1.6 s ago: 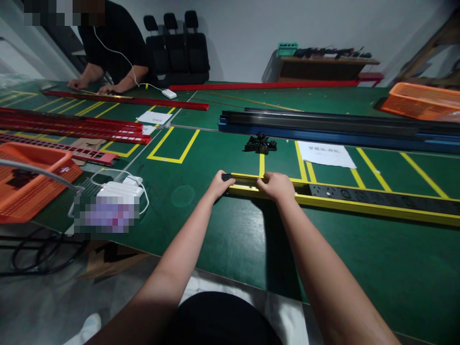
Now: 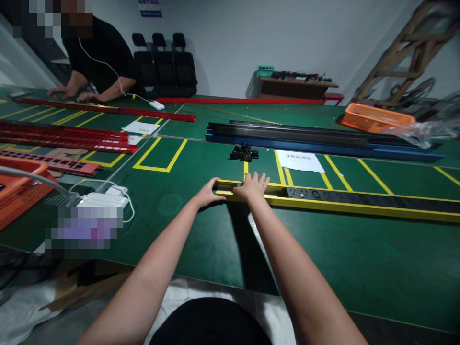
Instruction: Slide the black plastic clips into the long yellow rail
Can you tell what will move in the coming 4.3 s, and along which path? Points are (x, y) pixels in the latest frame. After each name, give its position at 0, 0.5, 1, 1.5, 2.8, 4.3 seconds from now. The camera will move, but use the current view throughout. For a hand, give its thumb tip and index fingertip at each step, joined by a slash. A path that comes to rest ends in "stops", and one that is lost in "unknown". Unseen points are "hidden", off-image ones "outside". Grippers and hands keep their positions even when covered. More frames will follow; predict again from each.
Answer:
black plastic socket clip: (244, 188) (282, 191) stops
black plastic socket clip: hidden hidden hidden (237, 154) (210, 184) (211, 185)
left hand: (225, 199)/(223, 181) (225, 199)/(222, 181) (221, 176)/(224, 177) (237, 161)/(238, 150) (214, 180)/(212, 180) (217, 183)/(215, 182)
right hand: (236, 189)/(247, 175) (272, 191)/(291, 181) (256, 182)/(265, 173) (247, 180)/(253, 182) (244, 183)/(252, 187) (244, 184)/(253, 188)

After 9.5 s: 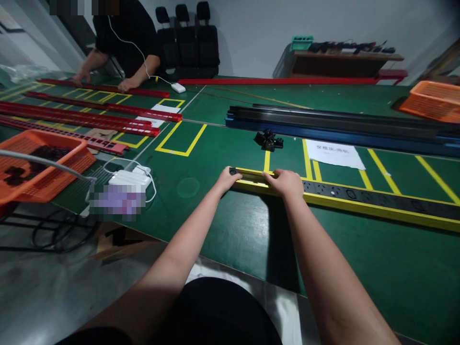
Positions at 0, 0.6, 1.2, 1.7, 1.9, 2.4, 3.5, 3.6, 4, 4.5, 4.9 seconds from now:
black plastic socket clip: (234, 172) (232, 174) (233, 174) (243, 176) (248, 177) (249, 176) (346, 194) (338, 190) stops
left hand: (241, 176)/(237, 173) (229, 173)/(228, 172) (227, 173)/(229, 173) (238, 178)/(240, 174) (242, 181)/(245, 175) (237, 176)/(241, 175) (237, 177)/(240, 178) (236, 178)/(240, 179) (252, 153)/(255, 151) (274, 155)/(277, 147) (268, 136)/(267, 138)
right hand: (265, 173)/(274, 177) (265, 173)/(275, 179) (265, 173)/(275, 179) (265, 173)/(274, 179) (265, 174)/(274, 179) (251, 175)/(260, 172) (333, 186)/(361, 181) (328, 184)/(350, 178) (271, 172)/(276, 178) (268, 169)/(273, 175) (268, 169)/(274, 175)

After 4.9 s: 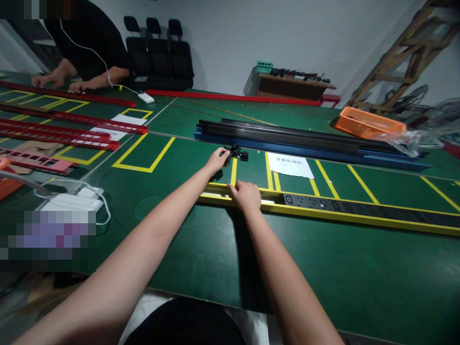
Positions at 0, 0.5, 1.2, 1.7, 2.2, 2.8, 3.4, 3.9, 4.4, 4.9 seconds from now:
black plastic socket clip: (228, 152) (184, 179) (183, 187) (187, 188) (181, 186) (188, 190) (190, 188) (189, 190) (193, 190) (204, 190)
left hand: (230, 153)/(230, 154) (182, 171)/(182, 168) (187, 181)/(188, 180) (190, 180)/(191, 181) (186, 179)/(186, 180) (191, 181)/(193, 185) (195, 180)/(196, 185) (196, 182)/(196, 186) (182, 178)/(189, 186) (198, 191)/(201, 191)

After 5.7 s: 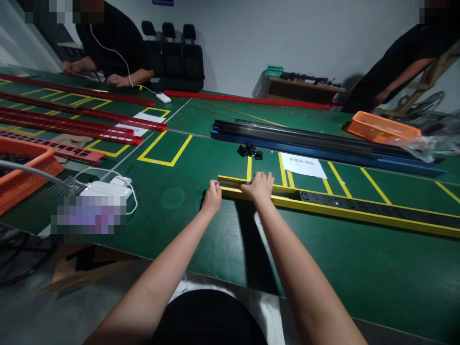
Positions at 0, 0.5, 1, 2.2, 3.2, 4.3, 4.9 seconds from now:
black plastic socket clip: (254, 188) (295, 194) stops
black plastic socket clip: hidden hidden (253, 153) (223, 167) (200, 182) (200, 180) (212, 182)
left hand: (218, 185)/(221, 184) (222, 171)/(222, 168) (266, 153)/(262, 144) (226, 166)/(226, 158) (194, 179)/(191, 171) (206, 182)/(206, 174) (211, 174)/(212, 177)
right hand: (246, 186)/(258, 176) (267, 184)/(267, 177) (259, 178)/(263, 181) stops

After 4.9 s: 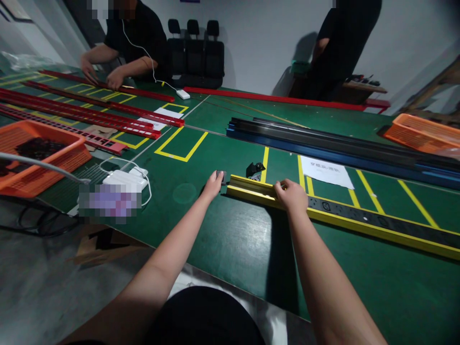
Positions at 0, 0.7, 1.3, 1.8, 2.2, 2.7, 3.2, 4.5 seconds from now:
black plastic socket clip: (224, 181) (226, 182) (226, 182) (226, 182) (226, 182) (226, 182) (228, 181) (296, 196)
left hand: (224, 173)/(225, 176) (226, 172)/(229, 182) (227, 173)/(231, 181) (227, 173)/(231, 182) (227, 173)/(230, 182) (227, 173)/(228, 180) (225, 171)/(225, 181) (234, 183)/(236, 186)
right hand: (277, 183)/(279, 188) (277, 183)/(280, 188) (276, 183)/(280, 188) (276, 184)/(279, 188) (275, 184)/(279, 188) (275, 184)/(279, 188) (276, 183)/(279, 189) (285, 194)/(300, 188)

